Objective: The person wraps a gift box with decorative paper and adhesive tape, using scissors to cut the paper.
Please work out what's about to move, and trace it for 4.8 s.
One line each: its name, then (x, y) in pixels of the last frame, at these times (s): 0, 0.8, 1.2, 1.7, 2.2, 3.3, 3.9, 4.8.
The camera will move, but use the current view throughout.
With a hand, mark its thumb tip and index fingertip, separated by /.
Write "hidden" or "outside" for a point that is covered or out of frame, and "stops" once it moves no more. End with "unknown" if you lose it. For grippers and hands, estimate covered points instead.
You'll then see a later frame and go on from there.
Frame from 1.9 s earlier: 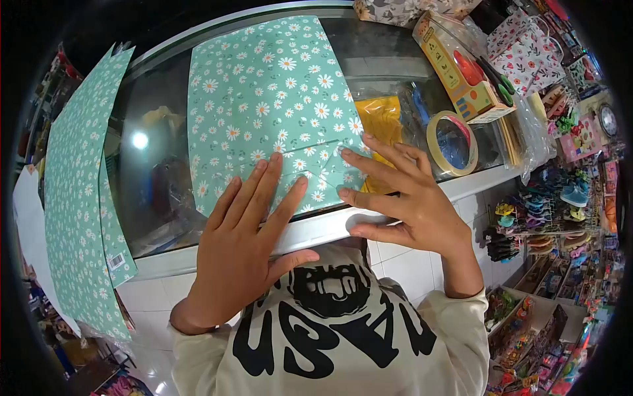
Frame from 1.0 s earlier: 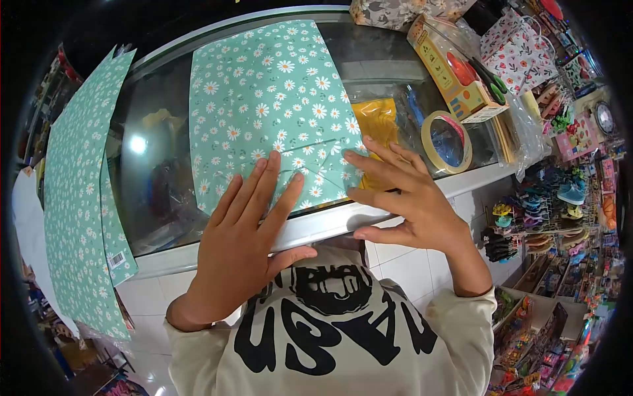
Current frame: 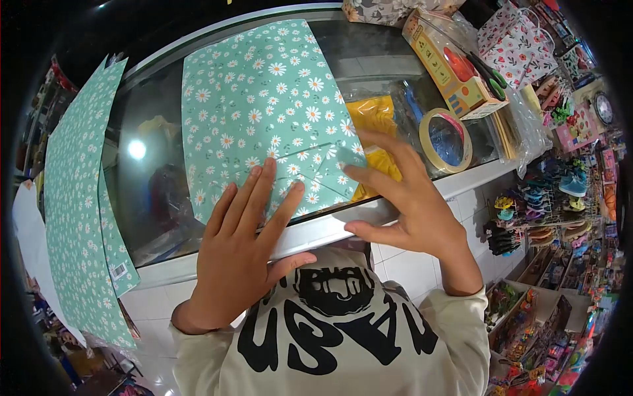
folded green daisy-print paper: (267, 120) (264, 120) (257, 116) (250, 112) (256, 107) (249, 113) (244, 117) (227, 121)
right hand: (350, 227)/(343, 167) (352, 238)/(339, 205) (349, 225)/(340, 195) (359, 207)/(349, 177) (363, 201)/(347, 167) (327, 157)/(313, 127) (310, 197)/(285, 154) (272, 257)/(245, 208)

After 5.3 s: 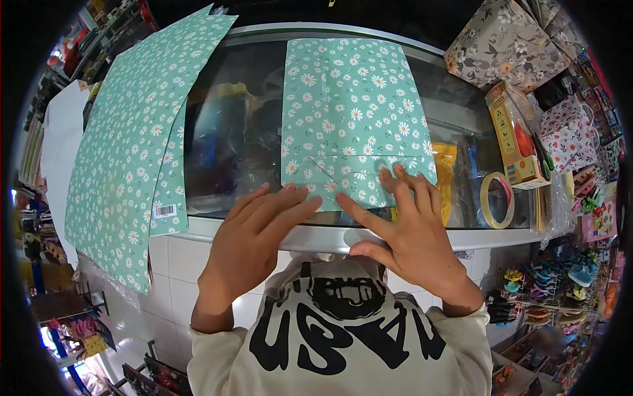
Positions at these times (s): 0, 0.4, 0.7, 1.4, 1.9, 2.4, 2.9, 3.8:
folded green daisy-print paper: (355, 121) (357, 121) (361, 121) (364, 120) (363, 119) (362, 119) (377, 129) (377, 129)
roll of clear tape: (497, 200) (497, 200) (497, 200) (497, 200) (497, 200) (497, 200) (496, 200) (470, 267)
left hand: (275, 230)/(309, 206) (304, 235)/(319, 189) (356, 274)/(354, 187) (350, 283)/(362, 193) unknown
right hand: (349, 251)/(341, 199) (351, 249)/(342, 199) (382, 250)/(380, 185) (414, 241)/(408, 211) (419, 239)/(419, 212) (356, 255)/(386, 180) (488, 237)/(502, 203) (492, 312)/(503, 298)

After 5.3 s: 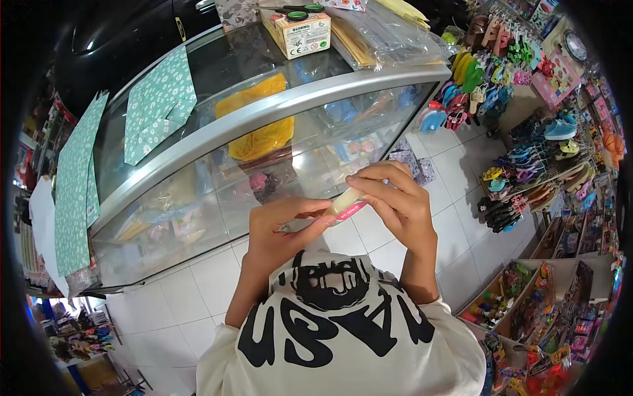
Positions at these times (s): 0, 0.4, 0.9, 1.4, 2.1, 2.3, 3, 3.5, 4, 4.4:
roll of clear tape: (348, 203) (348, 205) (340, 190) (257, 65) (223, 70) (224, 67) (229, 74) (235, 68) (221, 67) (211, 66)
green and black scissors: (292, 11) (292, 11) (292, 11) (292, 11) (285, 10) (286, 12) (263, 17) (255, 34) (267, 17) (262, 27)
left hand: (330, 221)/(329, 199) (326, 223)/(325, 207) (303, 196)/(298, 191) (205, 11)/(213, 11) (212, 3)/(222, 8) (212, 4)/(224, 8) (212, 9)/(220, 16) (185, 4)/(195, 10) outside outside
right hand: (359, 199)/(350, 180) (361, 200)/(350, 179) (338, 163)/(333, 150) (247, 64)/(253, 58) (301, 17)/(312, 9) (305, 19)/(313, 11) (230, 54)/(241, 21) (235, 59)/(245, 36) (257, 50)/(277, 47) (273, 63)/(298, 27)

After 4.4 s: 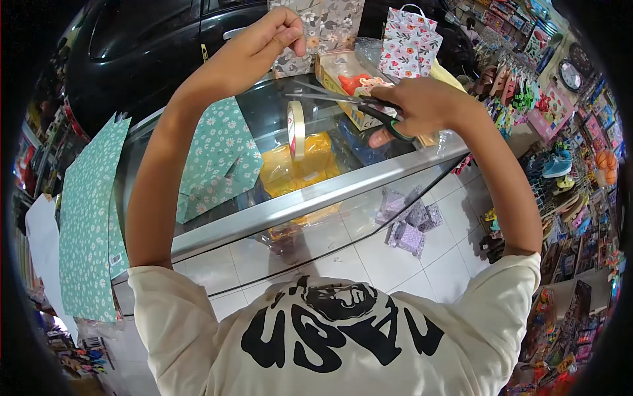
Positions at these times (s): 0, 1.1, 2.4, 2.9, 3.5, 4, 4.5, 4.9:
roll of clear tape: (296, 131) (335, 140) (349, 153) (342, 149) stops
green and black scissors: (361, 103) (415, 125) (456, 108) (394, 88) stops
strip of clear tape: hidden hidden (355, 142) (304, 113) (230, 136) (211, 155) (201, 168) (206, 172)
left hand: (296, 34)/(297, 44) (319, 66)/(319, 76) (358, 143)/(355, 147) (301, 104)/(302, 115) (226, 142)/(228, 143) (196, 173)/(188, 150) (183, 171)/(193, 156) (217, 178)/(183, 153)
right hand: (375, 149)/(385, 105) (442, 143)/(432, 118) (474, 147)/(473, 110) (400, 82)/(410, 74) (236, 135)/(222, 116) (219, 143)/(221, 121) (212, 168)/(207, 148) (208, 176)/(192, 153)

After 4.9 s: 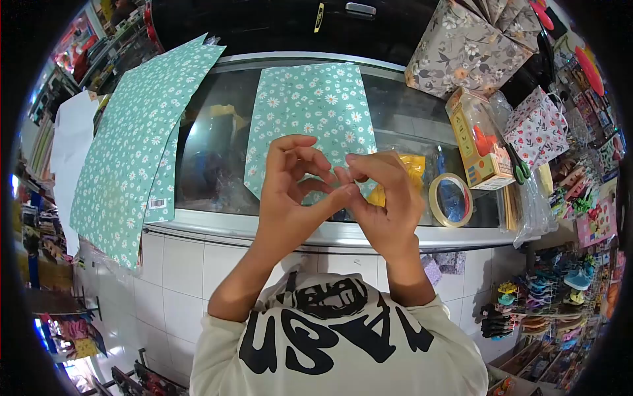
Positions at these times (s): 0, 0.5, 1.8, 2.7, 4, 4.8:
strip of clear tape: (342, 180) (311, 165) stops
left hand: (350, 192)/(315, 139) (289, 175)/(268, 144) (286, 184)/(299, 171) (286, 181)/(289, 162) (297, 171)/(291, 150) (294, 173)/(282, 141)
right hand: (339, 183)/(347, 159) (328, 170)/(345, 149) (332, 180)/(324, 164) (336, 179)/(339, 165) (337, 176)/(340, 155) (338, 177)/(339, 145)

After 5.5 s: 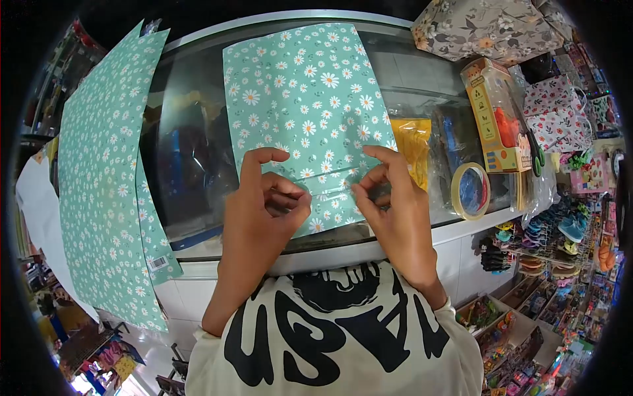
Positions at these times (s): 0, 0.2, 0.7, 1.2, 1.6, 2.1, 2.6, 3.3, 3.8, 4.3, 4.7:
folded green daisy-print paper: (306, 126) (306, 126) (306, 126) (306, 126) (306, 126) (309, 127) (297, 123) (279, 131) (284, 125) stops
left hand: (305, 201)/(282, 158) (307, 202)/(286, 158) (295, 202)/(292, 172) (304, 238)/(308, 198) (299, 236)/(301, 199) (293, 235)/(277, 186) (275, 248)/(277, 221) (294, 248)/(309, 228) (310, 229)/(323, 208) (308, 222)/(326, 197) (321, 222)/(329, 202)
right hand: (359, 190)/(368, 151) (358, 192)/(364, 155) (368, 185)/(365, 162) (380, 215)/(348, 193) (391, 208)/(369, 188) (373, 211)/(371, 165) (315, 250)/(319, 205) (337, 255)/(341, 238) (363, 226)/(364, 216) (370, 229)/(372, 218) (370, 227)/(374, 215)

